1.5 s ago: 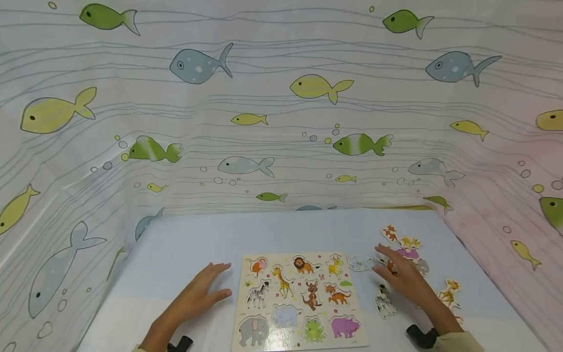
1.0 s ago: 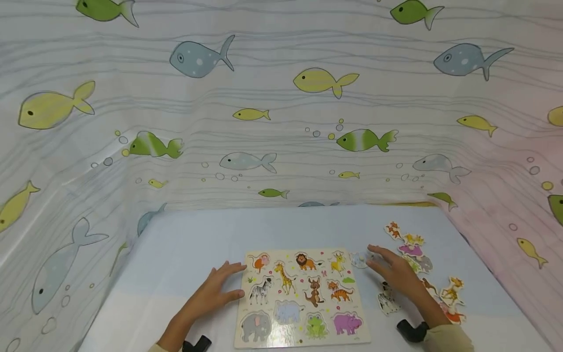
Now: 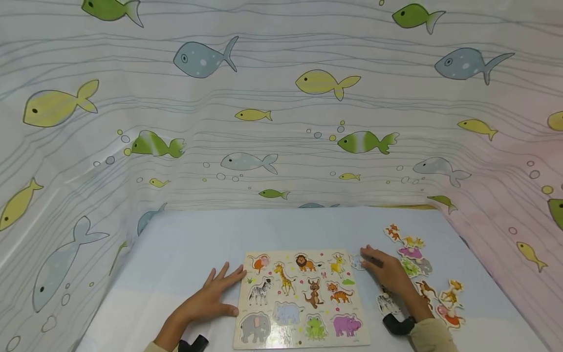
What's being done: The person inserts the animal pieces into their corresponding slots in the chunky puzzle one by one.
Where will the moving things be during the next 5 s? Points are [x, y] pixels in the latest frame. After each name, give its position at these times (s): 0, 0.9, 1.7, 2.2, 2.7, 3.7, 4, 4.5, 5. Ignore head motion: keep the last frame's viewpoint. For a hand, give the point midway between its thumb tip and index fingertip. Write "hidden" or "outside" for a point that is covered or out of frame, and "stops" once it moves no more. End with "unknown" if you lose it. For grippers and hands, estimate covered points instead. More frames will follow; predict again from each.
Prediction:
light blue rhino puzzle piece: [358, 262] [358, 258] [344, 265] [331, 271] [318, 279] [293, 297] [289, 302] [283, 310] [282, 311]
right hand: [358, 258] [359, 257] [342, 265] [330, 271] [316, 281] [290, 299] [286, 303] [279, 311] [278, 314]

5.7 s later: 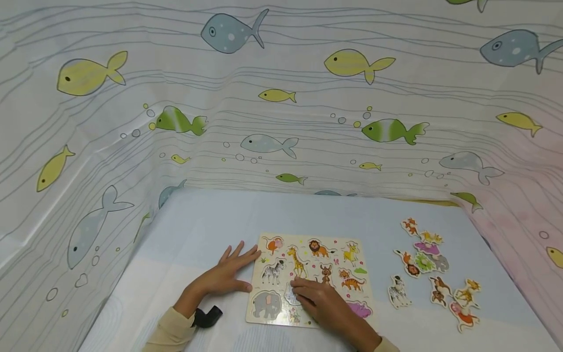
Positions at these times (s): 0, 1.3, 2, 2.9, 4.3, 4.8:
right hand: [288, 296] [287, 291] [366, 258] [435, 252] [428, 255] [427, 255]

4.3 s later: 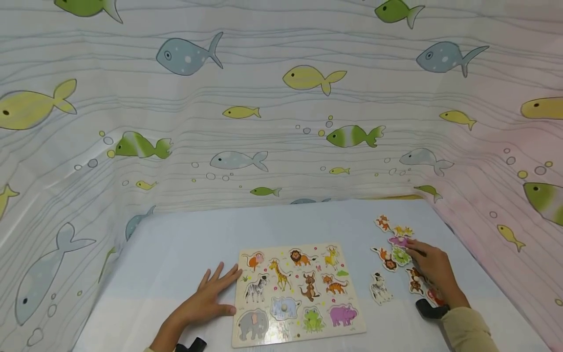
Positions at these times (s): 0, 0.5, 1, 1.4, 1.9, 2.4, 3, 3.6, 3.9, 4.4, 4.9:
grey elephant puzzle piece: hidden hidden hidden [424, 253] [427, 257] [417, 250] [376, 256] [333, 275] [312, 281] [279, 311] [260, 322]
right hand: [403, 248] [402, 248] [407, 250] [412, 251] [426, 254] [413, 248] [372, 254] [328, 270] [308, 281] [272, 310] [253, 321]

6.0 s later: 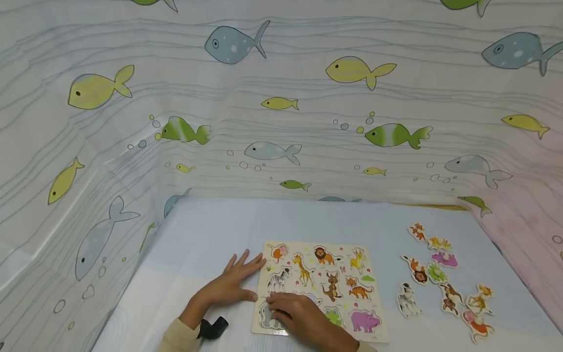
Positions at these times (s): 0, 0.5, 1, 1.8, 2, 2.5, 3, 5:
right hand: [264, 315] [262, 315] [259, 316] [259, 315] [259, 317] [269, 308] [321, 295] [468, 326]

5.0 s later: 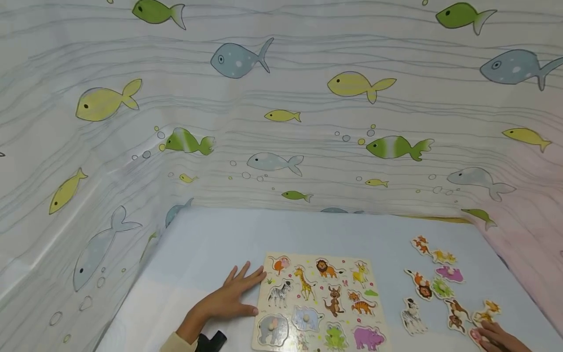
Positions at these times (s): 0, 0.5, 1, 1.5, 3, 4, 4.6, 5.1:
orange monkey puzzle piece: [481, 337] [480, 340] [468, 333] [428, 311] [324, 270] [295, 261] [280, 263] [276, 263]
right hand: [477, 343] outside [462, 336] [423, 310] [316, 271] [287, 261] [274, 266] [271, 264]

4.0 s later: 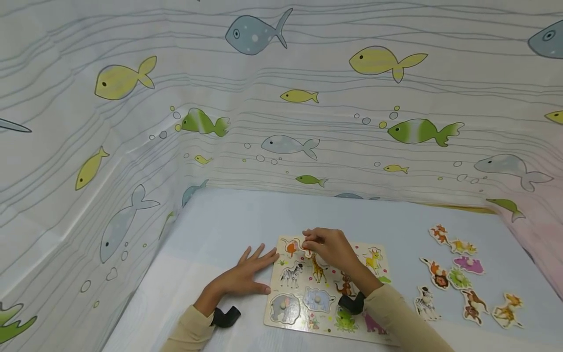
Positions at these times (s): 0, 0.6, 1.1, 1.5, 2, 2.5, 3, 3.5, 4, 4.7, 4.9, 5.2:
orange monkey puzzle piece: [308, 246] [293, 248] [290, 247] [289, 247] [288, 246] [287, 246] [287, 246] [288, 245] [293, 247] stops
right hand: [300, 247] [287, 250] [284, 248] [285, 248] [283, 242] [282, 246] [283, 244] [281, 246] [297, 237] [403, 263] [420, 271] [428, 284]

